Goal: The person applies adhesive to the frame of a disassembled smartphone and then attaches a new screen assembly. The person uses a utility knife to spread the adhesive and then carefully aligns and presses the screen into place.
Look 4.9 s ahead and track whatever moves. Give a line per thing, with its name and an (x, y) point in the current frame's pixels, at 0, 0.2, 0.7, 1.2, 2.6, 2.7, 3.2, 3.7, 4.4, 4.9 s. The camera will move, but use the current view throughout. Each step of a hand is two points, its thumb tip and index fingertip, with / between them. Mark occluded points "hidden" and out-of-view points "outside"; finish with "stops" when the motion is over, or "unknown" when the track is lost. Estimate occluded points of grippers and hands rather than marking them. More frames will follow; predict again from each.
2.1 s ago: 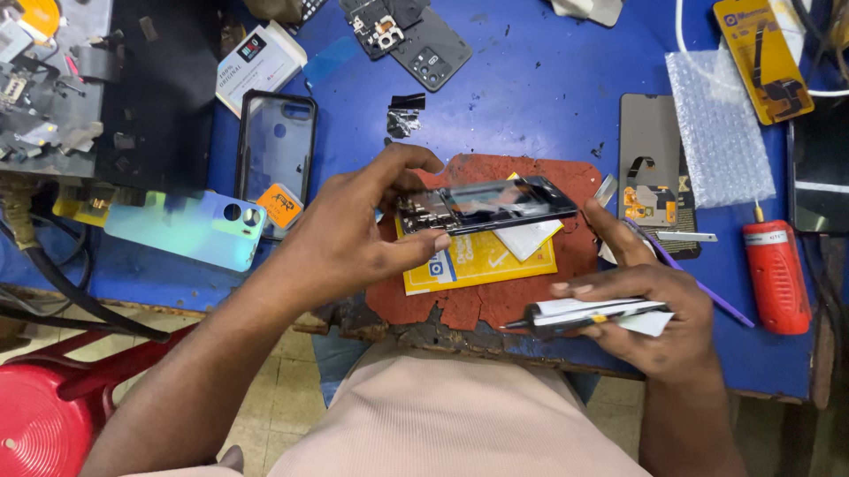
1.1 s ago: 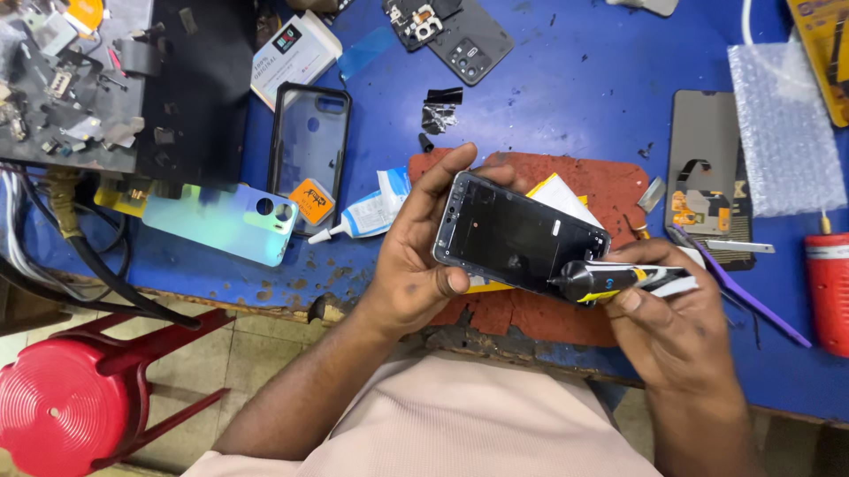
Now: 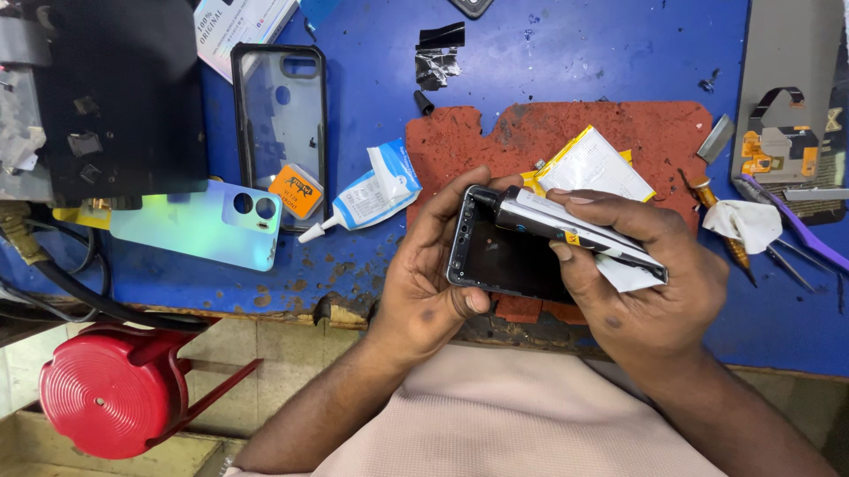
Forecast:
black and white adhesive tube: (576, 233) (574, 235) (572, 241) (574, 243) (576, 250) (575, 250) (577, 246) stops
right hand: (557, 240)/(590, 207) (557, 238)/(585, 208) (563, 244)/(584, 214) (564, 248)/(581, 218) (567, 255)/(582, 225) (568, 252)/(580, 221) (570, 250)/(586, 220) stops

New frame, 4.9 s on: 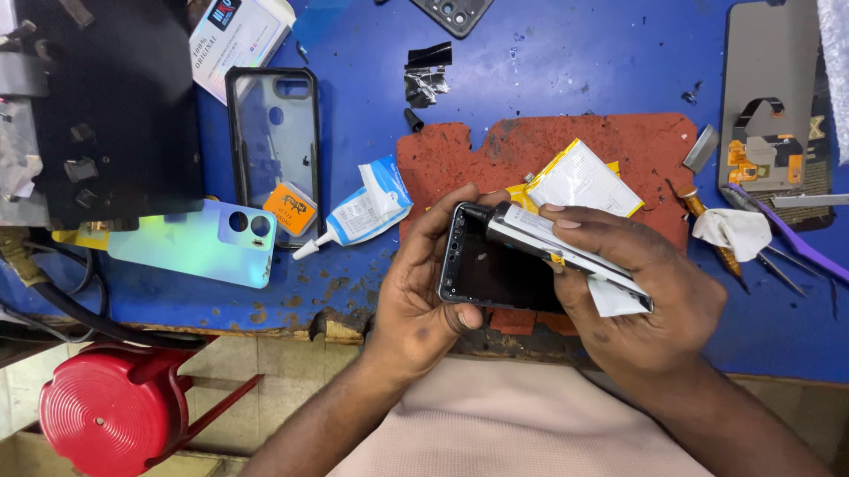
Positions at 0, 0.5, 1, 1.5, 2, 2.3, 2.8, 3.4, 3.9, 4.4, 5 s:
black smartphone frame: (520, 268) (519, 264) (521, 264) (522, 263) (526, 259) (528, 256) (528, 256) (525, 253) (525, 253) (528, 254) (532, 254)
black and white adhesive tube: (564, 252) (564, 250) (568, 249) (572, 251) (580, 252) (586, 253) (600, 255) (622, 258) (648, 264) (675, 270) (708, 276)
right hand: (557, 253)/(570, 222) (557, 254)/(573, 224) (557, 254)/(574, 221) (570, 252)/(581, 227) (579, 253)/(589, 227) (583, 252)/(595, 229) (598, 253)/(612, 228) (619, 259)/(630, 231) (650, 262)/(662, 240) (676, 269)/(690, 248) (708, 277)/(724, 250)

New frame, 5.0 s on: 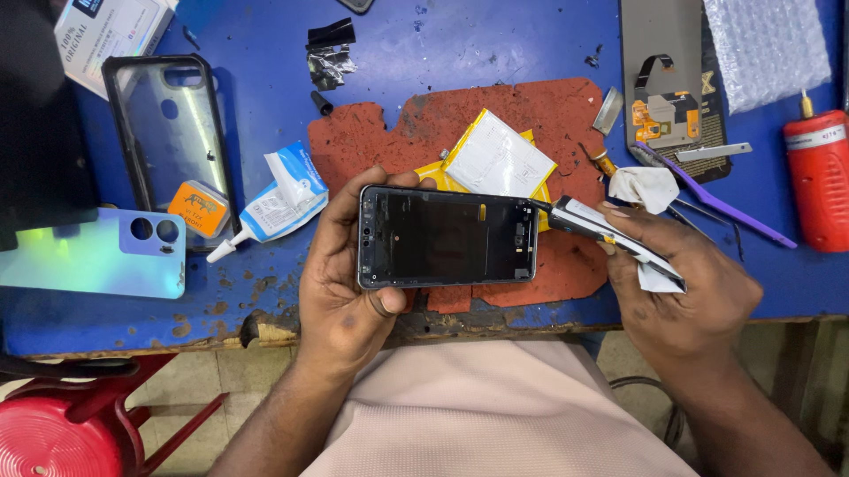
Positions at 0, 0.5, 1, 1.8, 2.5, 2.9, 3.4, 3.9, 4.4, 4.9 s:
black smartphone frame: (448, 237) (450, 245) (471, 266) (487, 279) (510, 293) (516, 301) (471, 262) (467, 251) stops
black and white adhesive tube: (616, 238) (619, 240) (612, 261) (614, 292) (609, 301) (612, 310) (602, 304) (495, 295) (495, 294) (490, 303)
left hand: (404, 297)/(376, 172) (417, 314)/(382, 186) (466, 352)/(414, 224) (489, 368)/(439, 247) (513, 370)/(485, 291) (517, 374)/(501, 325) (410, 326)/(413, 175) (399, 324)/(414, 174) unknown
right hand: (616, 240)/(625, 212) (620, 243)/(633, 219) (609, 267)/(628, 244) (615, 305)/(630, 279) (607, 312)/(623, 292) (603, 314)/(622, 296) (569, 294)/(610, 272) (489, 296)/(503, 267) (490, 295)/(503, 268) (487, 310)/(498, 279)

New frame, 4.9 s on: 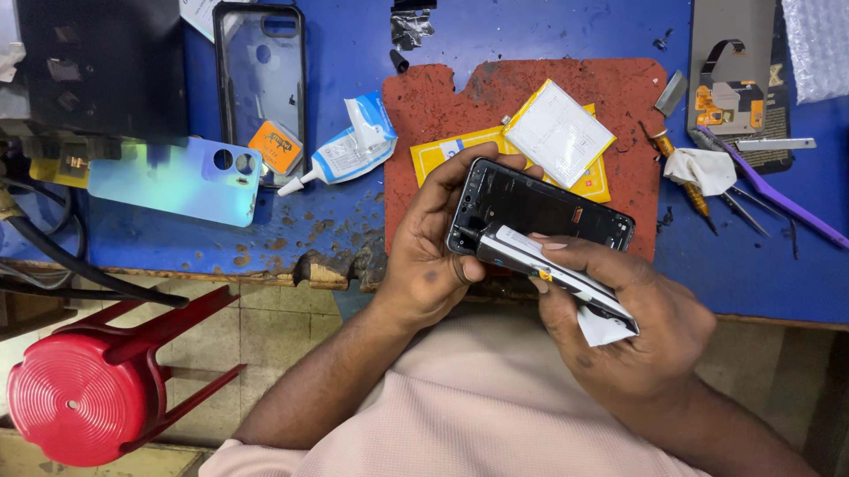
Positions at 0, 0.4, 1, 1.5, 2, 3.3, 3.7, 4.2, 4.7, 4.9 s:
black smartphone frame: (539, 220) (537, 222) (536, 224) (537, 232) (526, 238) (517, 231) (516, 226) stops
black and white adhesive tube: (554, 273) (551, 279) (554, 280) (559, 282) (571, 286) (646, 307) (668, 310) (687, 311) (690, 304) (691, 299)
left hand: (476, 273)/(490, 148) (474, 276)/(487, 150) (471, 277)/(489, 149) (468, 281)/(492, 154) (464, 283)/(487, 158) (456, 277)/(471, 151) (456, 269)/(465, 156) (459, 268)/(465, 156) unknown
right hand: (549, 282)/(567, 249) (546, 284)/(561, 253) (549, 286)/(563, 256) (548, 290)/(586, 274) (564, 295)/(576, 267) (642, 314)/(645, 282) (664, 321)/(666, 287) (681, 324)/(686, 291) (695, 319)/(696, 288) (697, 313)/(696, 284)

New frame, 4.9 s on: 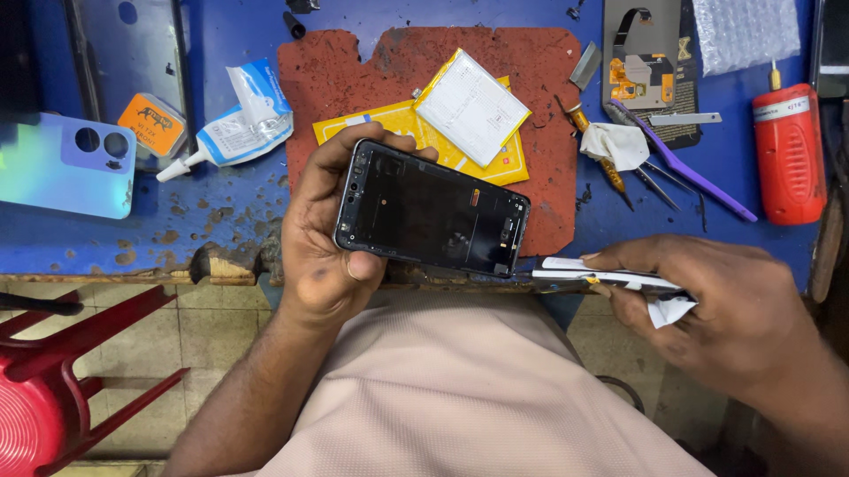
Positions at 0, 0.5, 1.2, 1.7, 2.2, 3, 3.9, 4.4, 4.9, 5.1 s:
black smartphone frame: (432, 209) (431, 212) (432, 226) (416, 244) stops
black and white adhesive tube: (606, 280) (619, 249) (760, 99) (505, 263) (478, 266) (482, 257) (487, 246) (491, 241) stops
left hand: (369, 262)/(372, 140) (364, 266)/(372, 140) (350, 266)/(375, 131) (342, 280)/(396, 137) (343, 285)/(399, 145) (343, 288)/(400, 144) (348, 284)/(400, 144) (350, 283)/(397, 149) (348, 282)/(399, 148) (343, 285)/(399, 145)
right hand: (612, 294)/(610, 264) (623, 265)/(623, 231) (775, 117)/(760, 76) (489, 262)/(506, 222) (471, 266)/(476, 231) (477, 255)/(486, 219) (478, 247)/(490, 210) (483, 241)/(491, 207) (482, 236)/(502, 201) (488, 235)/(499, 200)

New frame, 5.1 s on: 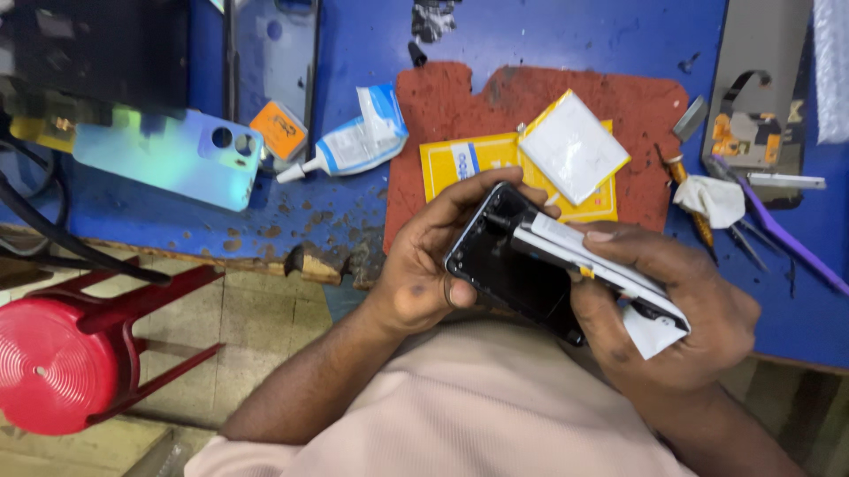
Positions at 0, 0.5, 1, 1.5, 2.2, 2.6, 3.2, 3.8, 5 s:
black smartphone frame: (525, 269) (536, 269) (538, 266) (542, 262) (525, 289) (523, 297) (515, 300) (456, 243) (435, 243)
black and white adhesive tube: (597, 270) (609, 268) (613, 261) (687, 238) (839, 179) (831, 203) (758, 219) (617, 241) (675, 212)
left hand: (467, 296)/(511, 177) (475, 298)/(519, 175) (478, 298)/(519, 175) (473, 296)/(514, 178) (443, 289)/(505, 177) (435, 295)/(511, 175) (419, 296)/(498, 170) (346, 272)/(396, 125) (364, 306)/(387, 156)
right hand: (588, 268)/(609, 237) (596, 263)/(626, 231) (607, 260)/(634, 227) (662, 254)/(705, 230) (847, 236)/(833, 218) (844, 239)/outside (771, 232)/(815, 222) (654, 250)/(671, 237) (638, 231)/(698, 173)

